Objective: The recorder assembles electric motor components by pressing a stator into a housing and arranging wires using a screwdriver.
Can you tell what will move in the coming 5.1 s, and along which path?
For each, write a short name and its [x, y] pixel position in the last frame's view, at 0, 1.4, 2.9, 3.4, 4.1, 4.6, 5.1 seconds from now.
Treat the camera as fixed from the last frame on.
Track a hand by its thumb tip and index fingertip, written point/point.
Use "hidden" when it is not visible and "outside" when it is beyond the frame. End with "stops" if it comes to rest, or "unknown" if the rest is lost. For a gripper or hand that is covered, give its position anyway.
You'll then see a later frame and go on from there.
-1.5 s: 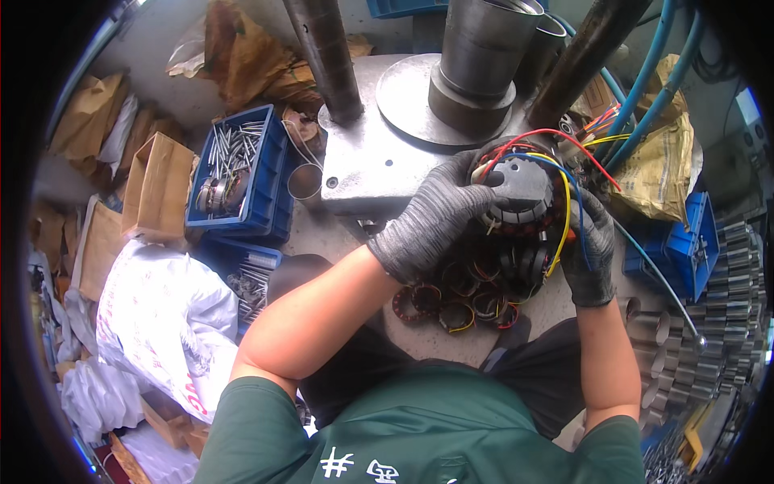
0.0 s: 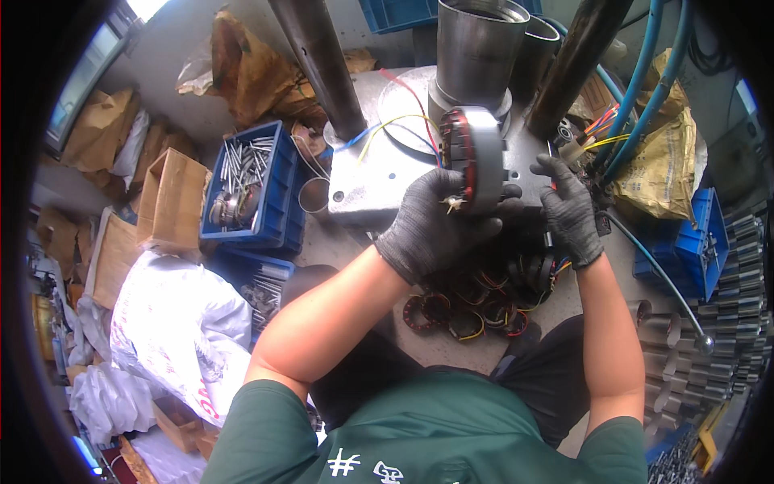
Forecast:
wound motor stator with colored wires: [472, 160] [525, 206] [553, 235] [561, 237] [580, 166] outside outside
orange-handled screwdriver: [553, 181] [526, 152] stops
left hand: [458, 164]/[495, 172] [513, 198]/[514, 180] [539, 239]/[560, 227] [532, 245]/[571, 215] [545, 213]/[573, 185] [463, 23]/[451, 3] [458, 24]/[446, 6]
right hand: [548, 191]/[540, 161] [488, 279]/[589, 168] [583, 232]/[543, 186] [603, 232]/[553, 198] [628, 170]/[562, 161] [572, 193]/[557, 172] [564, 199]/[544, 180]

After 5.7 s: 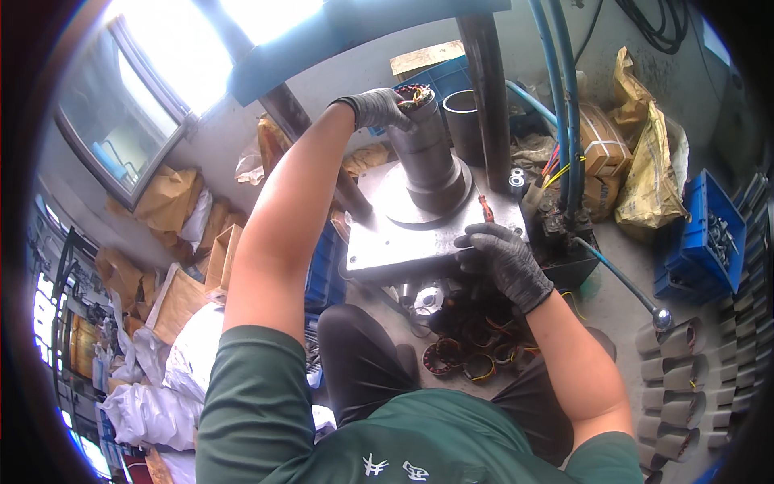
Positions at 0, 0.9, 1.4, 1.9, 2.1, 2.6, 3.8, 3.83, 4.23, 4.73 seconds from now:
wound motor stator with colored wires: [411, 96] [416, 93] [418, 92] [438, 82] [422, 88] [404, 101] stops
shiny steel pressing sleeve: [349, 272] [349, 272] [349, 272] [349, 272] [349, 272] [349, 272] [333, 296] [322, 301] [270, 213] [333, 109]
press control lever with ball knob: [622, 276] [622, 276] [622, 276] [622, 276] [622, 276] [622, 276] [622, 276] [622, 276] [618, 270] [604, 210]
left hand: [411, 132]/[404, 121] [340, 306]/[337, 297] [382, 380]/[381, 379] [384, 381]/[383, 381] [383, 383]/[382, 383] [372, 310]/[368, 306] [323, 308]/[323, 309] [312, 312]/[314, 314] [266, 245]/[267, 241] [303, 129]/[308, 135]
right hand: [476, 238]/[467, 231] [422, 115]/[429, 84] [422, 112]/[431, 92] [452, 88]/[448, 56] [424, 88]/[413, 62] [407, 118]/[408, 91] [425, 140]/[423, 125] [446, 161]/[443, 145] [640, 300]/[638, 287] [591, 123]/[609, 87]

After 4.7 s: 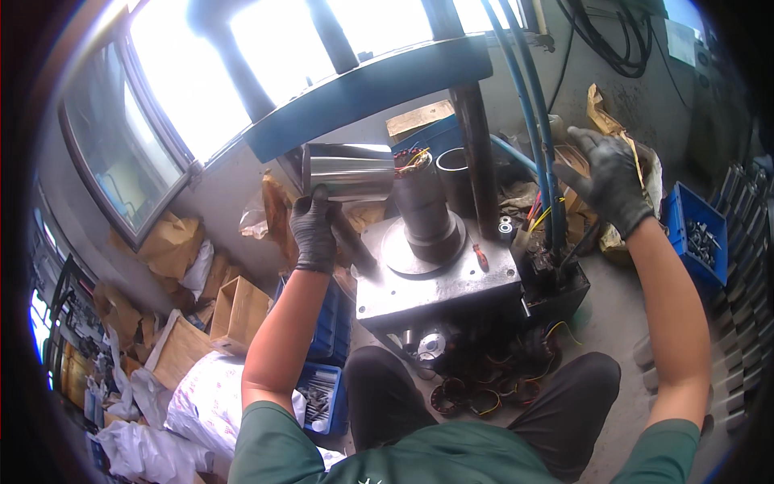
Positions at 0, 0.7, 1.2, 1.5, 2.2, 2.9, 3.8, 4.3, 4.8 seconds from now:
shiny steel pressing sleeve: [348, 172] [378, 136] [401, 128] [409, 130] [401, 137] [397, 143] stops
press control lever with ball knob: [583, 241] [582, 231] [585, 232] [586, 236] [592, 280] [596, 310] stops
left hand: [319, 188]/[322, 194] [347, 108]/[350, 123] [372, 98]/[366, 108] [387, 114]/[375, 110] [385, 117]/[367, 123] [408, 260]/[412, 255] [437, 258]/[433, 244] [436, 252]/[416, 228] [434, 250]/[415, 227]
right hand: [564, 169]/[577, 135] [570, 171]/[577, 172] [571, 174]/[579, 174] [575, 180]/[585, 180] [607, 282]/[610, 263] [605, 368]/[608, 364] [611, 372]/[612, 364] stops

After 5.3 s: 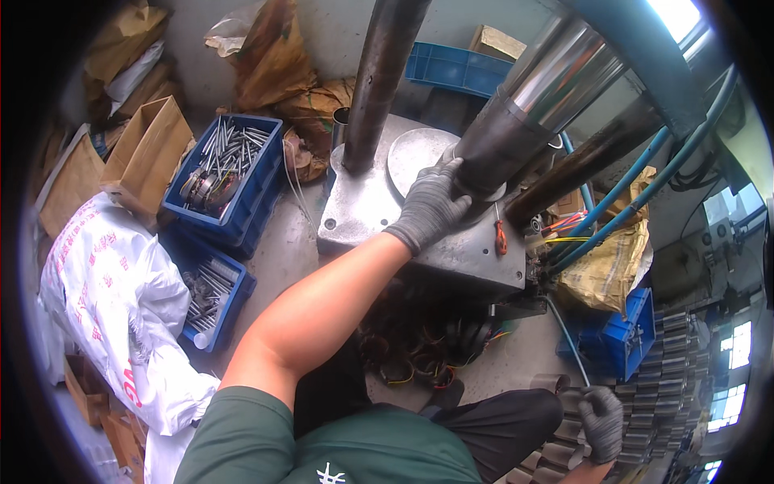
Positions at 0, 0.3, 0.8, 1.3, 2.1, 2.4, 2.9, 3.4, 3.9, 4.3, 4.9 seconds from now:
press control lever with ball knob: [571, 345] [619, 314] [566, 350] stops
right hand: [585, 405]/[585, 399] [682, 288]/[689, 272] [566, 414]/[567, 409] [569, 410]/[571, 407] [569, 409]/[573, 407] [570, 408]/[574, 405] [568, 412]/[569, 404] [572, 416]/[568, 406] [575, 415]/[568, 405] [579, 410]/[573, 400] [579, 410]/[572, 400]

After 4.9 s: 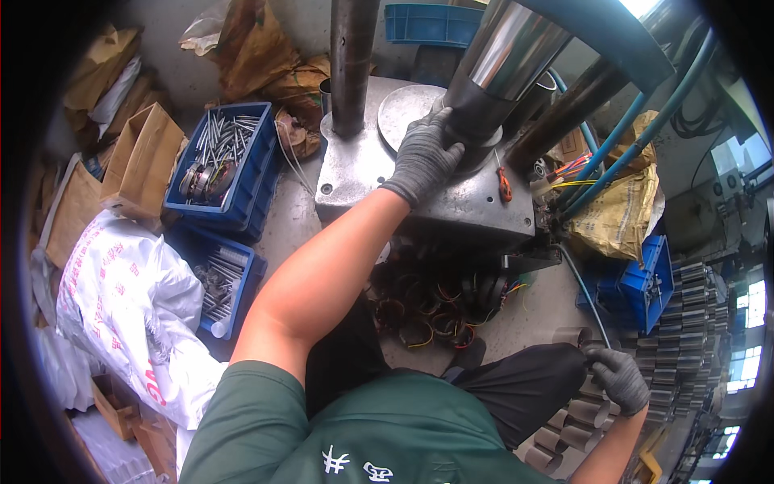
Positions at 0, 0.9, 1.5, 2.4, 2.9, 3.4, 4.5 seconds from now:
press control lever with ball knob: [589, 299] [589, 298] [590, 300] [618, 272] [623, 236] [613, 232] [618, 240]
left hand: [457, 144]/[445, 110] [457, 148]/[444, 110] [458, 144]/[447, 109] [425, 164]/[426, 155] [428, 171]/[421, 164] [444, 249]/[461, 214] [508, 252]/[528, 225]
right hand: [601, 362]/[593, 351] [599, 364]/[593, 353] [597, 366]/[589, 356] [690, 267]/[694, 251] [696, 207]/[700, 182] [688, 194]/[691, 179] [686, 188]/[688, 189]

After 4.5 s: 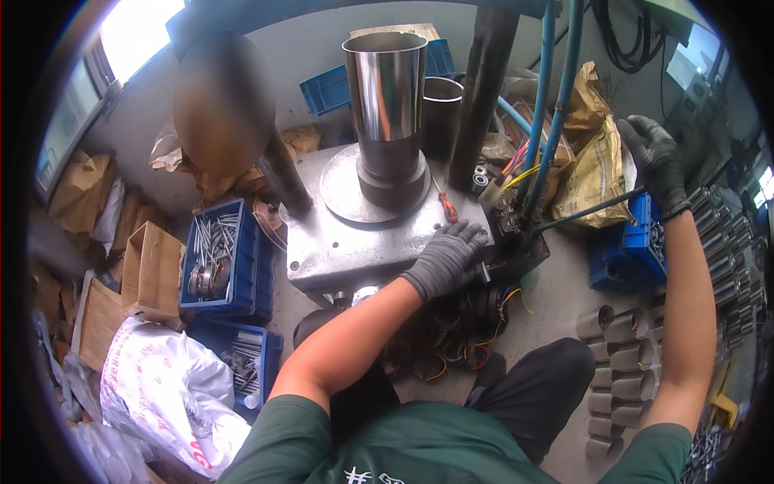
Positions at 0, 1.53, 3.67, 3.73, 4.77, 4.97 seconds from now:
wound motor stator with colored wires: hidden hidden [538, 432] [540, 436] [608, 444] [628, 445]
dull steel motor housing: [391, 155] [410, 129] [531, 431] [533, 434] [602, 442] [621, 444]
shiny steel pressing sleeve: [386, 87] [446, 88] [382, 217] [389, 217] [370, 212] [383, 218]
press control lever with ball knob: [593, 209] hidden [565, 258] stops
left hand: [475, 268]/[484, 235] [404, 206]/[413, 191] [398, 147]/[384, 146] [406, 149]/[390, 149] [391, 145]/[382, 144] [397, 151]/[390, 149]
right hand: [621, 125]/[630, 123] [404, 154]/[393, 151] [516, 430]/[516, 430] [520, 432]/[520, 433] [603, 451]/[602, 449] [622, 449]/[619, 446]

